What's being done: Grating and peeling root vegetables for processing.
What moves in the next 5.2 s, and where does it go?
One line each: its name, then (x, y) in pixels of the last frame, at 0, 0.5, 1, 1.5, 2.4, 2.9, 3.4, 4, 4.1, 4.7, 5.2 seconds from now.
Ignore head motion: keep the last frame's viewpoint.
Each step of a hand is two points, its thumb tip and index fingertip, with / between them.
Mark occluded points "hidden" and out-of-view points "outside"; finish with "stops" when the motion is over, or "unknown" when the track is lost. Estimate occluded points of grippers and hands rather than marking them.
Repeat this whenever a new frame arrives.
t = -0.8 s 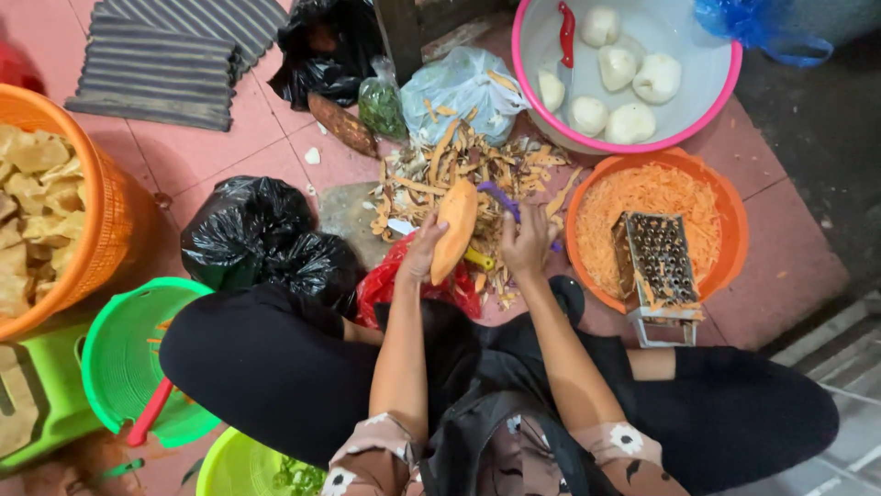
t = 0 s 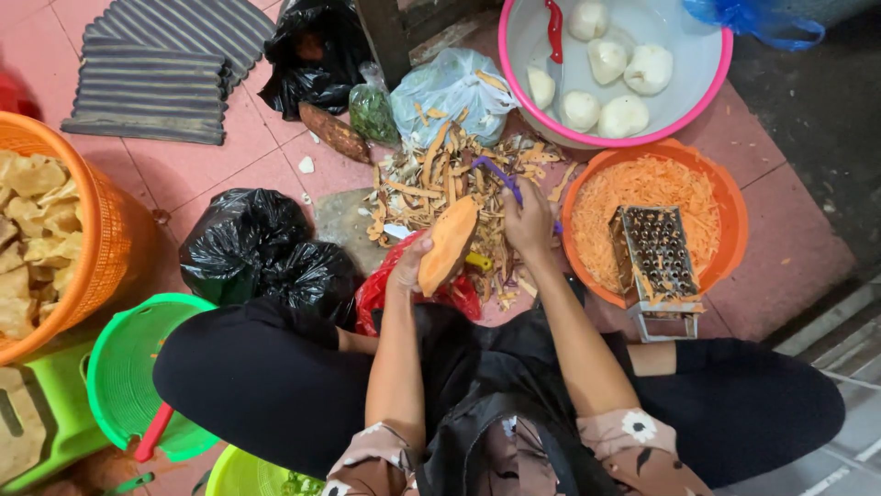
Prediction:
partly peeled orange sweet potato: (447, 244) (446, 251) (445, 246) (438, 215) (445, 224) (440, 224) (444, 232) (439, 225) (442, 228) (437, 215) (434, 215)
purple vegetable peeler: (516, 192) (498, 211) (505, 202) (511, 236) (483, 227) (508, 222) (482, 220) (478, 238) (482, 216) (485, 256) (482, 253)
left hand: (433, 243)/(445, 218) (425, 243)/(449, 230) (394, 233)/(436, 218) (412, 197)/(433, 196) (423, 211)/(442, 212) (420, 202)/(443, 206) (423, 210)/(444, 213) (417, 208)/(427, 207) (421, 209)/(432, 209) (418, 201)/(435, 204) (417, 201)/(435, 204)
right hand: (501, 190)/(507, 184) (489, 206)/(491, 197) (493, 208)/(495, 196) (505, 242)/(508, 233) (468, 228)/(472, 218) (499, 220)/(503, 218) (465, 219)/(471, 211) (461, 239)/(466, 230) (465, 215)/(470, 207) (477, 258)/(479, 250) (468, 253)/(472, 241)

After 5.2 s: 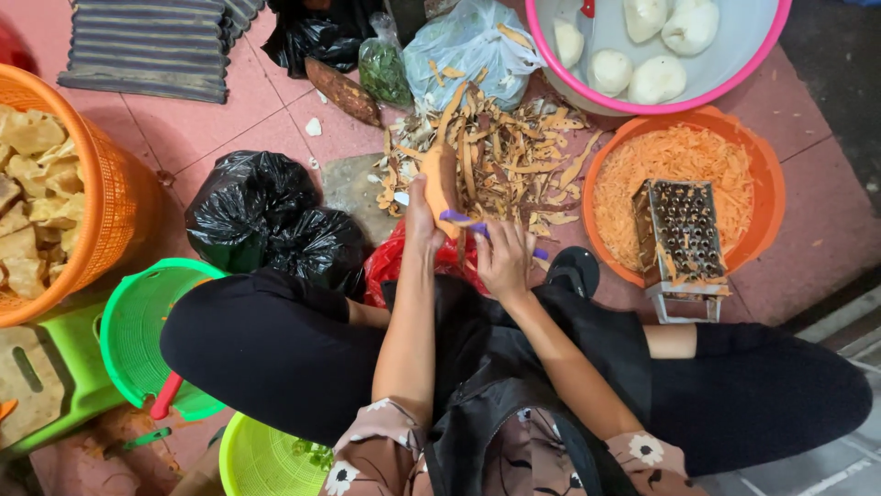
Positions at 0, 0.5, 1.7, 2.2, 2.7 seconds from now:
partly peeled orange sweet potato: (442, 189) (460, 205) (463, 213) (460, 212) (453, 195)
purple vegetable peeler: (491, 233) (519, 180) (525, 171) (504, 181) (529, 198)
left hand: (424, 173)/(443, 177) (439, 186)/(458, 192) (445, 195)/(442, 177) (470, 208)/(446, 176) (455, 206)/(433, 175)
right hand: (476, 232)/(481, 220) (504, 178)/(509, 177) (503, 166)/(509, 164) (487, 177)/(493, 167) (518, 196)/(522, 189)

